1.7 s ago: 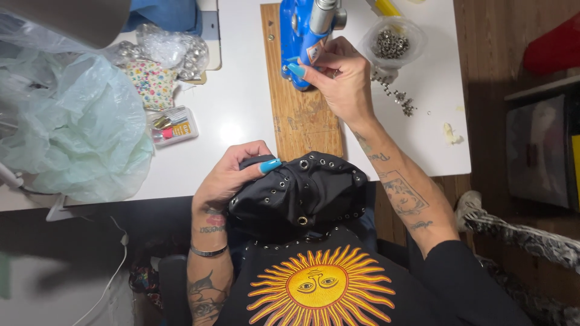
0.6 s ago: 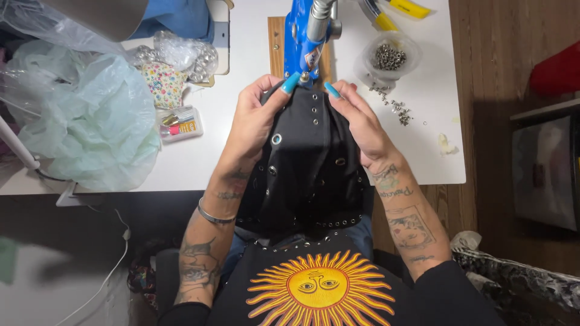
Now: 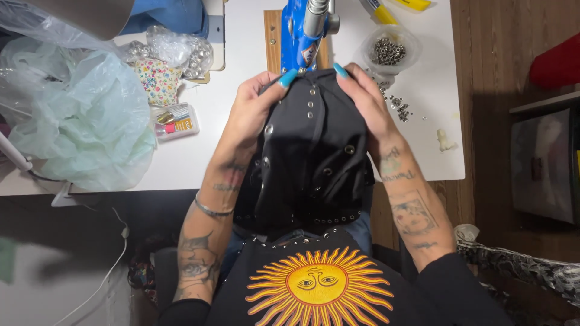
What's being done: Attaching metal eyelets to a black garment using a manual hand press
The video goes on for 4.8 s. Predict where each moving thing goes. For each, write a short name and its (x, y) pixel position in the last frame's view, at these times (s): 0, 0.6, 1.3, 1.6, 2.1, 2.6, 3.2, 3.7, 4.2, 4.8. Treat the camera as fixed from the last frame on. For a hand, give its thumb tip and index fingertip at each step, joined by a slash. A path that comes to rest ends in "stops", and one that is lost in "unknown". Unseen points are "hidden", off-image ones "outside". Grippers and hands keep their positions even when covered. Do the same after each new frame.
black garment with eyelets: (305, 152) (304, 140) (300, 129) (300, 133) (295, 134) (295, 129) (298, 134) (311, 131) stops
left hand: (289, 84)/(288, 89) (282, 50)/(280, 57) (283, 35)/(275, 51) (282, 36)/(270, 52) (280, 36)/(269, 55) (280, 38)/(268, 50) (283, 40)/(273, 45) (285, 36)/(275, 47) stops
right hand: (338, 77)/(334, 82) (331, 37)/(331, 46) (313, 53)/(321, 50) (329, 43)/(330, 39) (333, 38)/(324, 35) (300, 73)/(308, 56) (309, 80)/(322, 58) (404, 125)/(417, 104) (415, 144)/(428, 127) (402, 168)/(402, 152)

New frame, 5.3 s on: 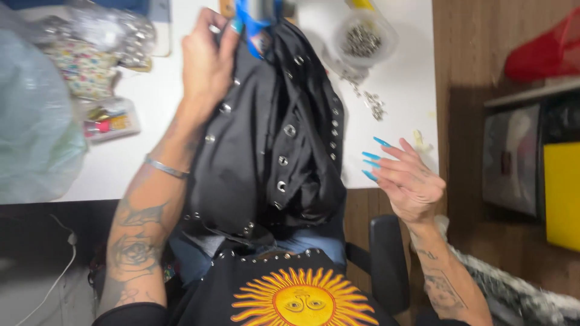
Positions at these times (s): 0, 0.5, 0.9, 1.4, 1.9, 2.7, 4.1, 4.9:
black garment with eyelets: (267, 136) (255, 139) (251, 139) (253, 137) (250, 137) stops
left hand: (236, 22)/(225, 32) (231, 23)/(219, 36) (226, 21)/(219, 36) stops
right hand: (373, 175)/(374, 170) (266, 60)/(272, 56) (252, 60)/(254, 47) (263, 61)/(260, 50) (256, 64)/(252, 48) (262, 75)/(265, 73) (265, 82)/(265, 73) (255, 60)/(266, 55)

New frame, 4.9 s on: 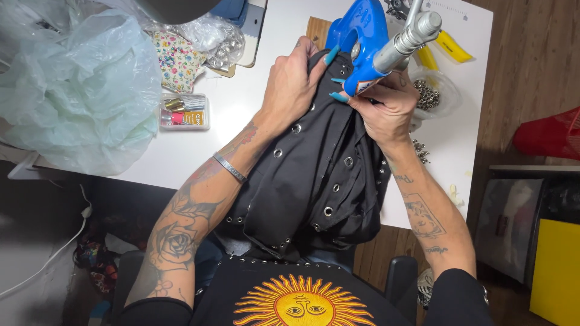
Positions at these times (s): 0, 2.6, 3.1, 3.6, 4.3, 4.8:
black garment with eyelets: (315, 161) (325, 162) (327, 163) (333, 169) (337, 166) (328, 173)
metal lever of the hand press: (413, 13) (497, 96) hidden hidden hidden hidden
left hand: (328, 55)/(312, 62) (337, 53)/(319, 64) (338, 52)/(319, 65) (343, 50)/(324, 66) (356, 38)/(346, 52) (315, 72)/(312, 81)
right hand: (340, 90)/(353, 89) outside/(556, 212) unknown

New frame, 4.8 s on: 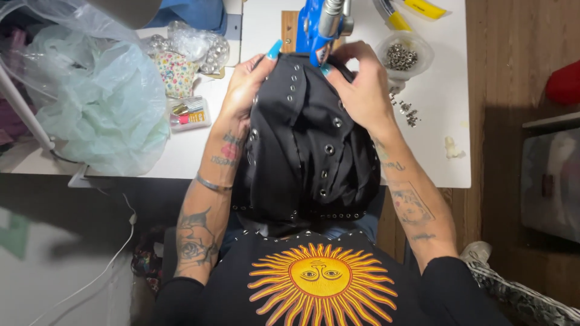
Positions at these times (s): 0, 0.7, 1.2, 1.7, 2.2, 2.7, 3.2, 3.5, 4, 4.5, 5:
black garment with eyelets: (306, 143) (297, 176) (299, 168) (306, 163) (305, 160) (302, 158) (297, 155) (296, 154) (297, 159) (309, 158) (311, 155)
small silver eyelet: hidden hidden hidden hidden (406, 100) (353, 82) (314, 64) (314, 67) (316, 72) stops
left hand: (277, 59)/(277, 66) (259, 115)/(258, 122) (253, 113)/(248, 125) (259, 112)/(255, 122) (257, 108)/(254, 119) (254, 107)/(252, 118) (250, 107)/(250, 117) (251, 106)/(251, 117) (251, 109)/(251, 119) (300, 93)/(297, 98) (297, 79)/(294, 88)
right hand: (329, 69)/(335, 58) (306, 137)/(297, 134) (410, 133)/(444, 125) (412, 115)/(425, 118) (403, 108)/(404, 108) (344, 85)/(352, 73) (324, 63)/(329, 59) (313, 64)/(321, 62) (325, 80)/(334, 59) (350, 108)/(344, 107) (345, 92)/(339, 90)

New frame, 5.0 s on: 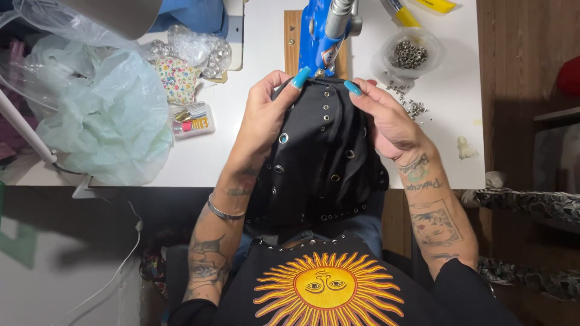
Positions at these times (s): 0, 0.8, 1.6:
black garment with eyelets: (317, 158) (314, 149) (309, 130)
left hand: (301, 80)/(298, 90) (299, 53)/(285, 67) (297, 24)/(280, 35)
right hand: (352, 92)/(345, 89) (343, 61)/(342, 71) (333, 34)/(328, 33)

